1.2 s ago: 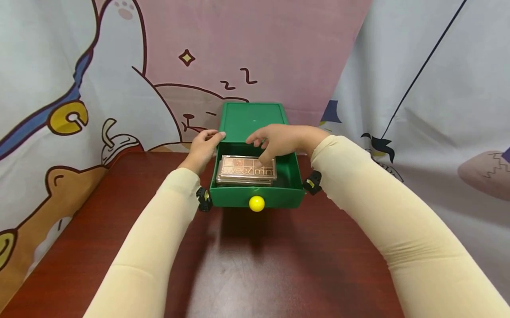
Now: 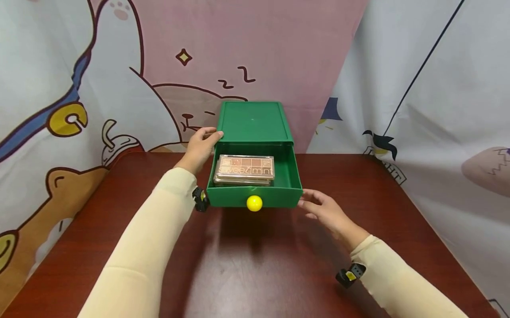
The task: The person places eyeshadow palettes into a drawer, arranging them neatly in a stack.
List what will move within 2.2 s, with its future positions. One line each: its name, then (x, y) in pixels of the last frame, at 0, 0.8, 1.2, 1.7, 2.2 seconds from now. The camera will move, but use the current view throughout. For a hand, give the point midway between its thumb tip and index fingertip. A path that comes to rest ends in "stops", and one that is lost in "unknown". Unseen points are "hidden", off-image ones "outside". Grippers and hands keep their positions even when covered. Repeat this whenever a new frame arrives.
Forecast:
green drawer with yellow knob: (254, 184) (254, 184) (255, 182) (256, 175) (255, 164)
right hand: (304, 197) (257, 214) (255, 202) (257, 190) (257, 170)

